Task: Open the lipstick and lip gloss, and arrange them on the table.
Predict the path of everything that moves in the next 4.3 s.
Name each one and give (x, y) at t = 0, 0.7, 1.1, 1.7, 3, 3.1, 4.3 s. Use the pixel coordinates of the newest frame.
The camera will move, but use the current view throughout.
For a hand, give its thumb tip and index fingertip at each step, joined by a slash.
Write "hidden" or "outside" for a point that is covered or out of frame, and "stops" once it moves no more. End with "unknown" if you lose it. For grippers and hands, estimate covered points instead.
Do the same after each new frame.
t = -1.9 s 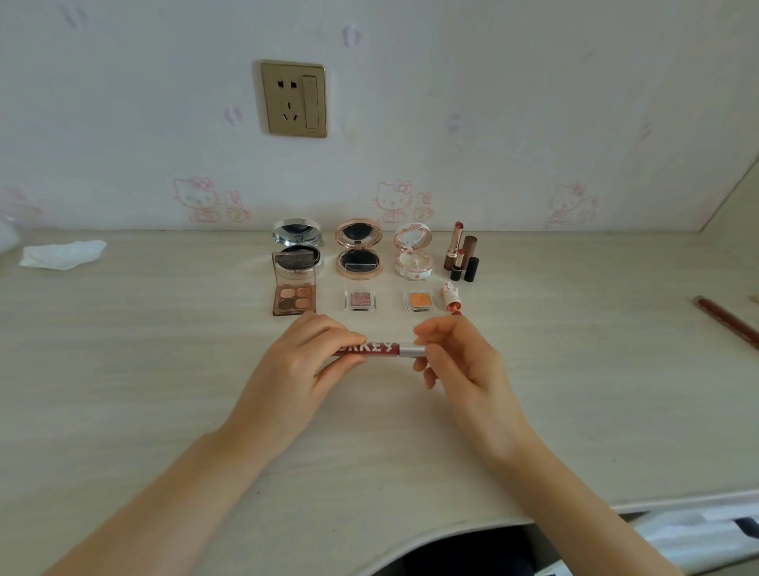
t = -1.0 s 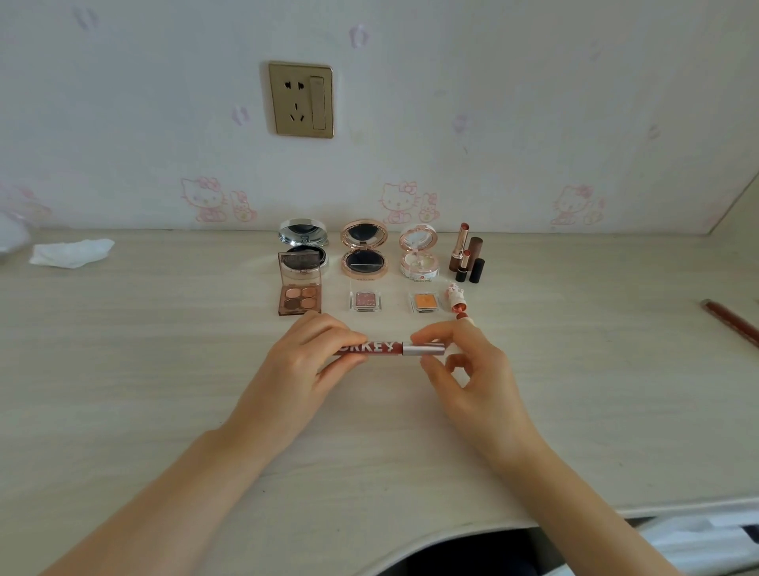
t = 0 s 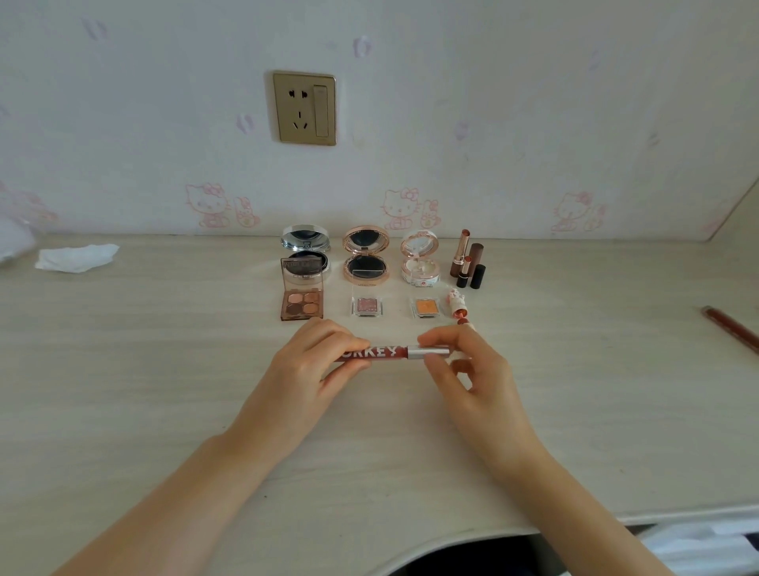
red lip gloss with silver cap: (389, 353) (388, 351) (398, 346) (526, 347) (486, 330) (486, 331) (477, 335)
left hand: (366, 362)/(364, 345) (366, 361)/(366, 343) (382, 358)/(379, 334) (537, 395)/(538, 372) (524, 409)/(512, 378) (524, 411)/(512, 381) (645, 373)/(643, 353)
right hand: (428, 356)/(419, 343) (429, 345)/(423, 345) (460, 336)/(452, 320) (549, 284)/(534, 266) (470, 293)/(468, 293) (468, 295)/(466, 296) (689, 381)/(671, 357)

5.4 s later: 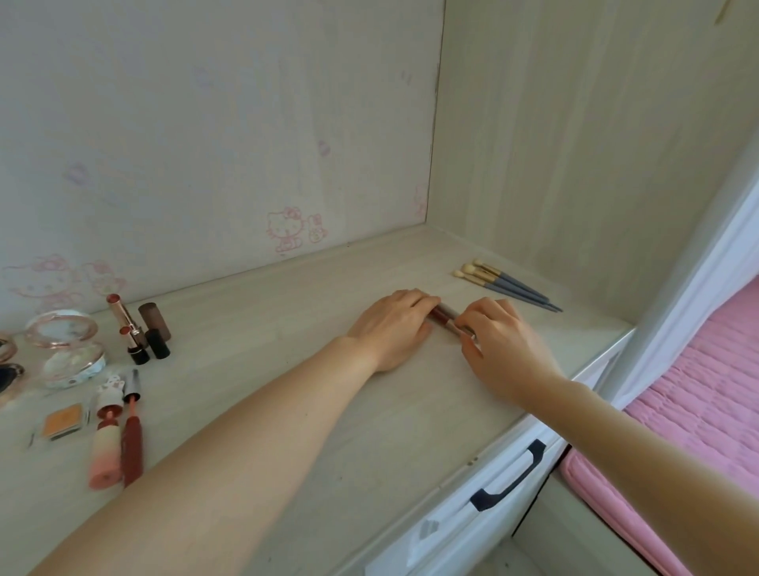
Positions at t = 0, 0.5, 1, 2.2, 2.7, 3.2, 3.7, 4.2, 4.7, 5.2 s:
brown lip gloss with rose-gold cap: (444, 318) (429, 327) (383, 331) outside outside outside outside outside outside outside
left hand: (429, 318)/(437, 292) (408, 316)/(415, 312) (366, 331)/(371, 324) outside outside outside outside outside outside outside
right hand: (466, 332)/(458, 321) (446, 337)/(450, 327) (417, 328)/(415, 319) outside outside outside outside outside outside outside

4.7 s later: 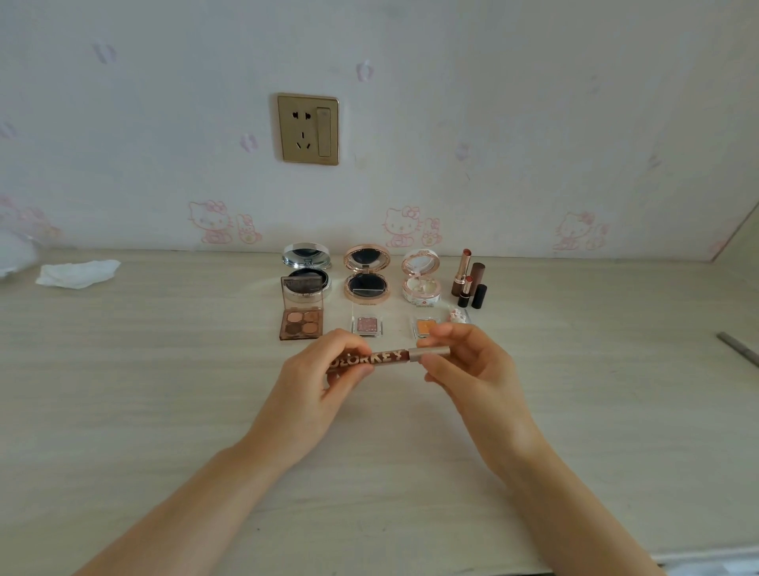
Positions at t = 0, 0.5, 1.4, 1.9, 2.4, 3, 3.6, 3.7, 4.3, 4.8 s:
brown lip gloss with rose-gold cap: (387, 356) (386, 356) (387, 355) (388, 352) (398, 354) (534, 379) (515, 366) (510, 361) (498, 366) (498, 367)
left hand: (373, 367)/(373, 358) (373, 368)/(372, 357) (373, 368)/(371, 355) (370, 365)/(370, 352) (372, 380)/(389, 356) (562, 466)/(556, 393) (557, 440)/(538, 386) (556, 440)/(535, 385) (545, 420)/(531, 381) (548, 425)/(533, 386)
right hand: (423, 356)/(429, 335) (432, 342)/(428, 334) (432, 341)/(431, 337) (429, 345)/(427, 336) (468, 325)/(474, 307) (552, 293)/(545, 278) (508, 295)/(502, 287) (498, 295)/(495, 290) (478, 305)/(479, 302) (475, 312)/(474, 312)

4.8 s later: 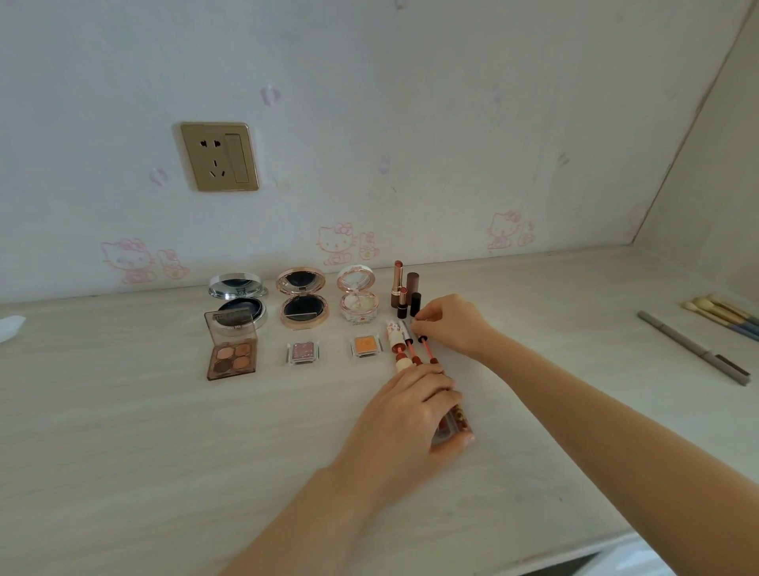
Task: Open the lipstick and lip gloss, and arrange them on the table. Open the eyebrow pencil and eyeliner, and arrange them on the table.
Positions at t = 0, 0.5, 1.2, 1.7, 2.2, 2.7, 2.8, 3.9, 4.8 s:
gray eyebrow pencil: (693, 346) (693, 346) (693, 346) (704, 346) (691, 347) (676, 357) (670, 352) (403, 361) (312, 370)
left hand: (479, 431)/(467, 392) (477, 419)/(472, 380) (597, 373)/(606, 367) (673, 344)/(677, 339) (664, 332)/(669, 324) (655, 341)/(644, 342) (648, 336)/(640, 338) (357, 360)/(360, 352) (311, 362)/(313, 348)
right hand: (413, 322)/(413, 322) (462, 333)/(455, 324) (673, 408)/(654, 392) (747, 368)/(727, 360) (731, 360)/(717, 354) (722, 363)/(714, 358) (715, 358)/(711, 356) (457, 378)/(449, 371) (340, 430)/(337, 421)

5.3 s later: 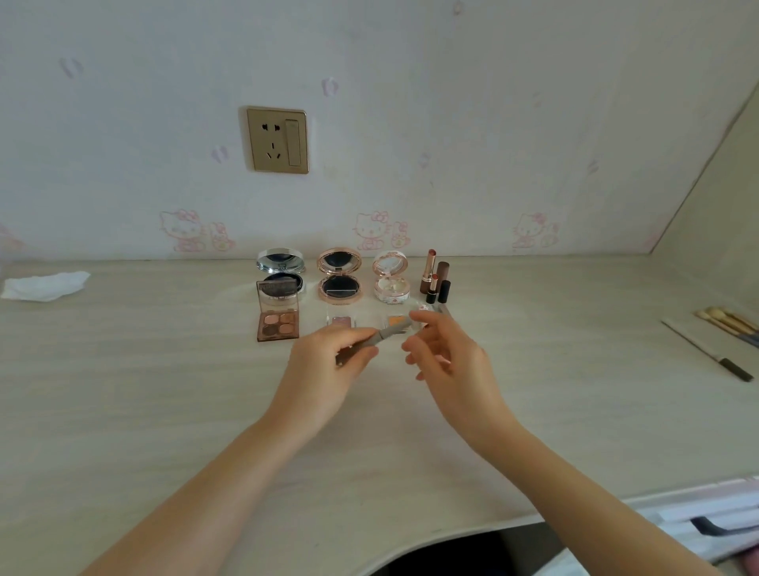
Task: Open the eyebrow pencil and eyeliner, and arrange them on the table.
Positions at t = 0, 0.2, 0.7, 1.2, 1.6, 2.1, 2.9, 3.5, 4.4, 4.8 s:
gray eyebrow pencil: (374, 338) (371, 357) (359, 372) (337, 369) (338, 358) (381, 362) (493, 364) (489, 379) (484, 360) (481, 363)
gray eyebrow pencil cap: hidden hidden hidden (413, 374) (429, 363) (448, 352) (522, 334) (521, 344) (493, 352) (487, 350)
left hand: (375, 347)/(382, 332) (380, 360)/(388, 347) (398, 375)/(384, 376) (389, 380)/(362, 379) (350, 359)/(362, 353) (391, 350)/(395, 342) (507, 327)/(504, 314) (509, 340)/(492, 341) (512, 385)/(485, 354) (514, 382)/(485, 347)
right hand: (410, 339)/(405, 317) (410, 357)/(401, 339) (414, 370)/(412, 367) (416, 373)/(415, 368) (430, 366)/(429, 357) (447, 360)/(444, 354) (525, 334)/(522, 327) (523, 339)/(524, 335) (504, 353)/(486, 336) (502, 354)/(484, 335)

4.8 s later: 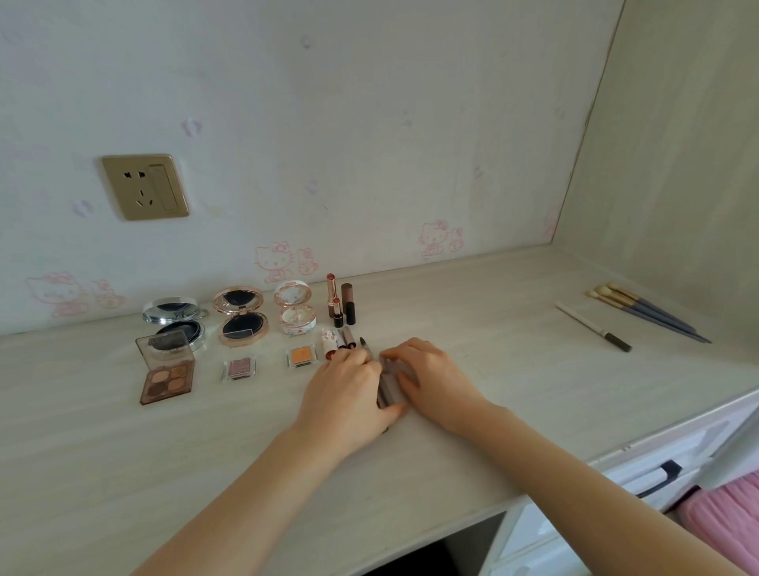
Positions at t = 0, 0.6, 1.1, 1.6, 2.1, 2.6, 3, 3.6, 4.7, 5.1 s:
gray eyebrow pencil: (379, 382) (376, 366) stops
white eyeliner with dark cap: (593, 327) (593, 327) (593, 327) (595, 328) (582, 339) (527, 337) (445, 327) (290, 366) (249, 429) (244, 430)
left hand: (410, 397)/(386, 365) (441, 365)/(439, 343) (525, 341)/(535, 334) (556, 313)/(576, 308) (552, 319)/(556, 322) (508, 328)/(505, 328) (417, 321)/(418, 320) (239, 356)/(246, 359) (253, 432)/(245, 434) (246, 433)/(244, 431)
right hand: (403, 369)/(385, 352) (485, 362)/(470, 343) (618, 352)/(605, 338) (615, 336)/(614, 330) (616, 341)/(606, 335) (581, 338)/(569, 339) (495, 342)/(486, 335) (348, 366)/(338, 363) (272, 422)/(263, 420) (272, 416)/(263, 421)

